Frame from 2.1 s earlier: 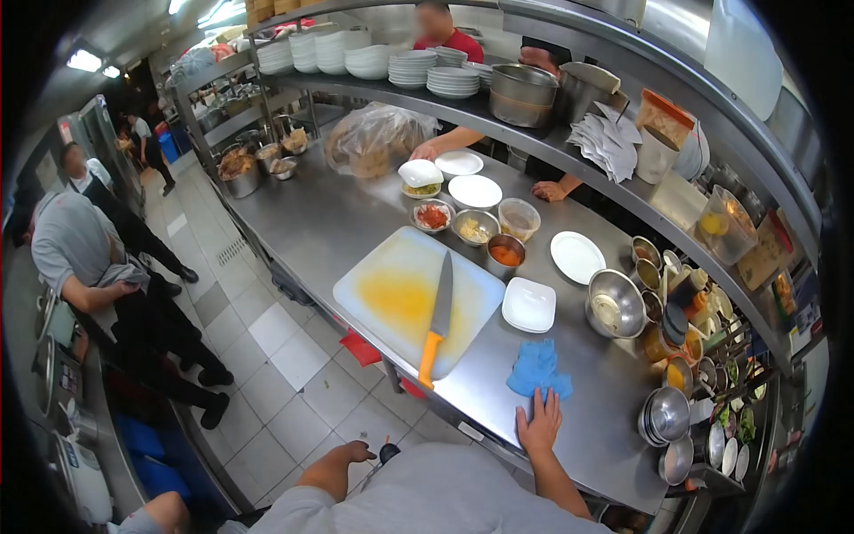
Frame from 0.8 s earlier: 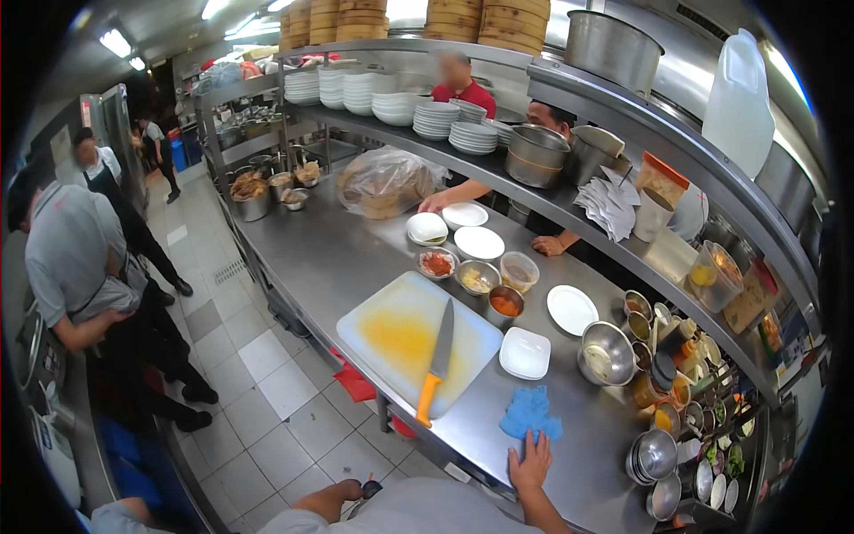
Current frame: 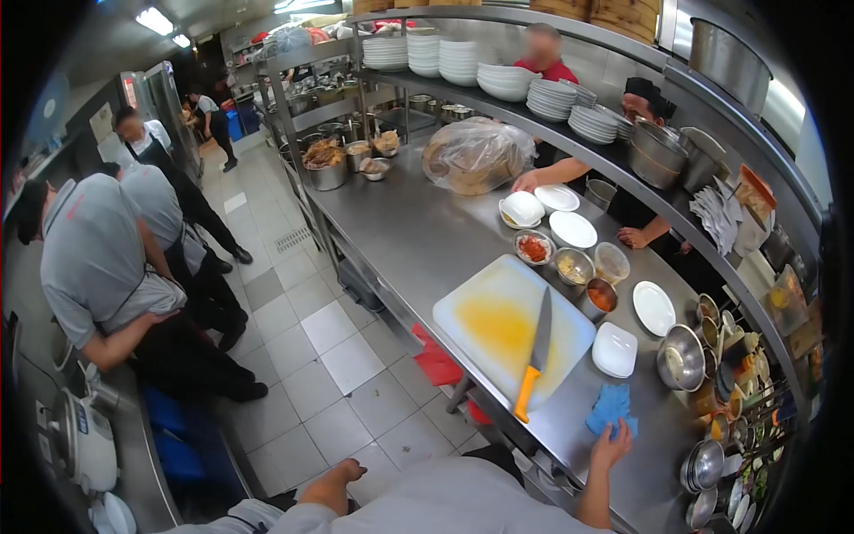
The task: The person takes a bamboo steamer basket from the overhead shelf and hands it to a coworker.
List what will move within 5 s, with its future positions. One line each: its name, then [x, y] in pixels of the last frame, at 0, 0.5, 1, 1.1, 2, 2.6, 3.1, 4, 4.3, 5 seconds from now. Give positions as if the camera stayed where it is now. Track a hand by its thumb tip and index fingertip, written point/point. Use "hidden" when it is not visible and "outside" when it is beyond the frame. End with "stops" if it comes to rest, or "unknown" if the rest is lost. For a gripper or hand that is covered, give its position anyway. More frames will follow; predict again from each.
left hand: [368, 466]/[357, 459] [358, 488]/[355, 480] [296, 395]/[290, 399] [301, 386]/[296, 391] [320, 141]/[317, 130] [331, 153]/[325, 136] [359, 207]/[360, 198] stops
right hand: [609, 423]/[621, 417] [550, 322]/[571, 304] [409, 244]/[417, 229] [400, 248]/[408, 235] [385, 246]/[398, 238] [384, 243]/[397, 236] [383, 248]/[399, 242] [357, 260]/[389, 250] [358, 269]/[390, 249] [364, 311]/[381, 315]

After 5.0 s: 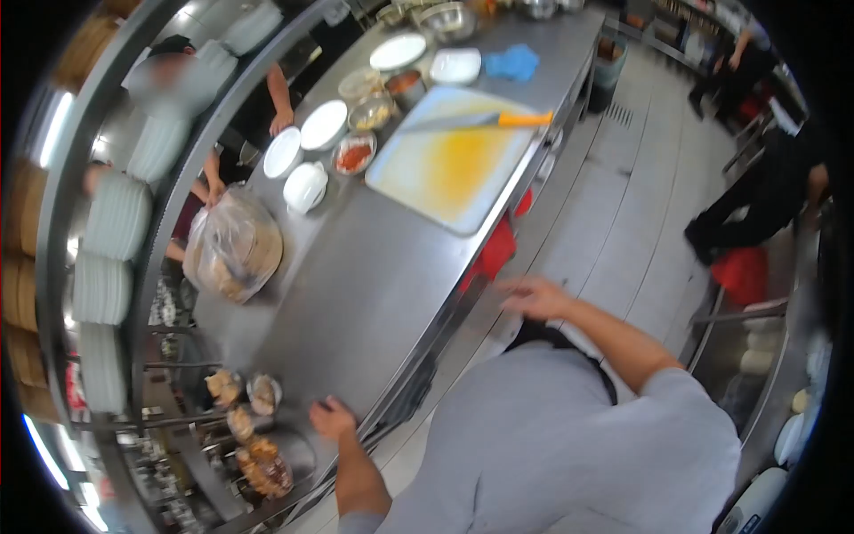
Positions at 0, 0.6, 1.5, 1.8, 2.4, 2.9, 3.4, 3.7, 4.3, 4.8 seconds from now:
left hand: [329, 395]/[314, 398] [408, 291]/[384, 278] [443, 260]/[418, 244] [444, 261]/[421, 245] [441, 260]/[417, 246] [434, 262]/[413, 245] [432, 263]/[414, 248] [459, 251]/[437, 235] [486, 243]/[466, 224] [482, 247]/[463, 227]
right hand: [506, 304]/[498, 286] [595, 363]/[565, 370] [614, 278]/[607, 306] [610, 284]/[607, 310] [628, 314]/[623, 331] [670, 266]/[640, 266] [616, 273]/[609, 273] [618, 286]/[620, 286] [590, 350]/[596, 348] [558, 378]/[565, 380]

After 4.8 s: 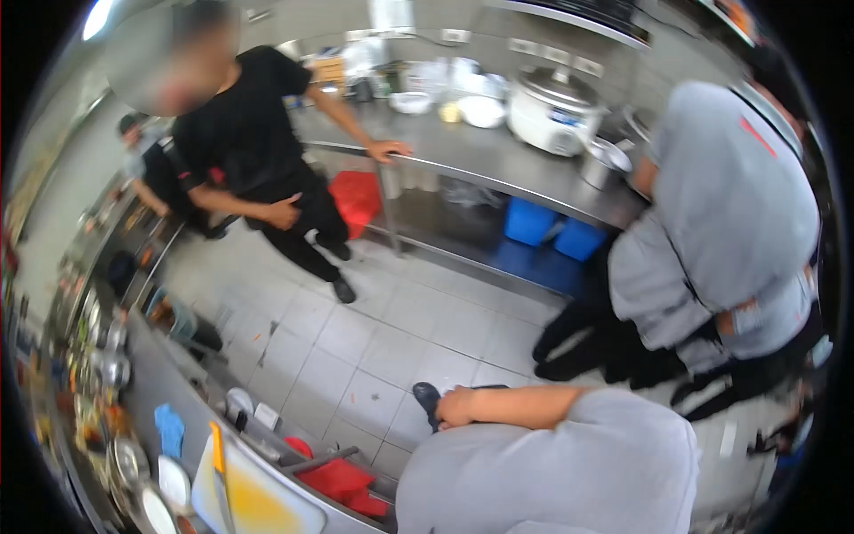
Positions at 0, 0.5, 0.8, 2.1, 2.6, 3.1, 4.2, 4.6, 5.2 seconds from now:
left hand: [333, 502]/[318, 516] [333, 503]/[315, 517] [339, 518]/[323, 533] outside unknown
right hand: [441, 428]/[444, 418] [433, 414]/[438, 406] [425, 403]/[430, 395] [529, 397]/[533, 402] unknown

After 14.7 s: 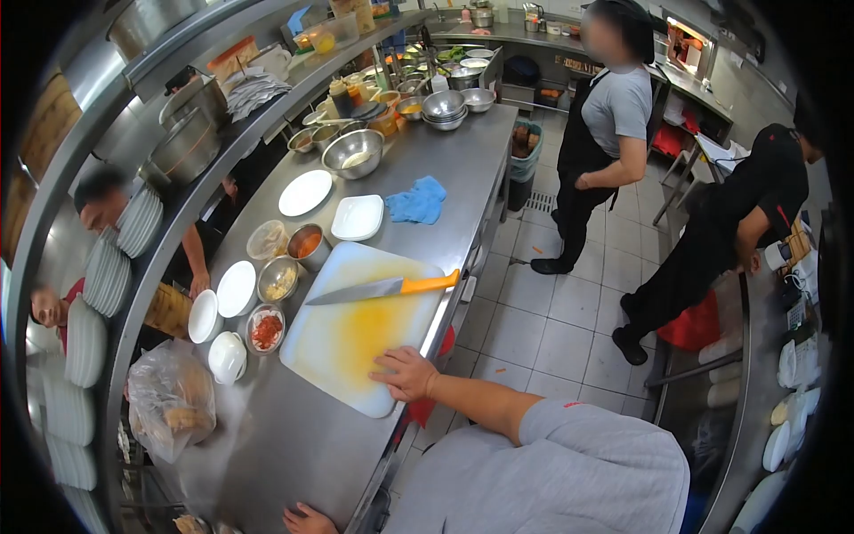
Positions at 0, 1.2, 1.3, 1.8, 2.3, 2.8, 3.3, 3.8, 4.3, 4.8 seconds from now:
left hand: [298, 501]/[284, 508] [297, 505]/[283, 511] [298, 504]/[283, 510] [297, 505]/[283, 511] [297, 505]/[282, 511] [296, 506]/[281, 513] [296, 506]/[282, 513] [217, 491]/[197, 499] unknown

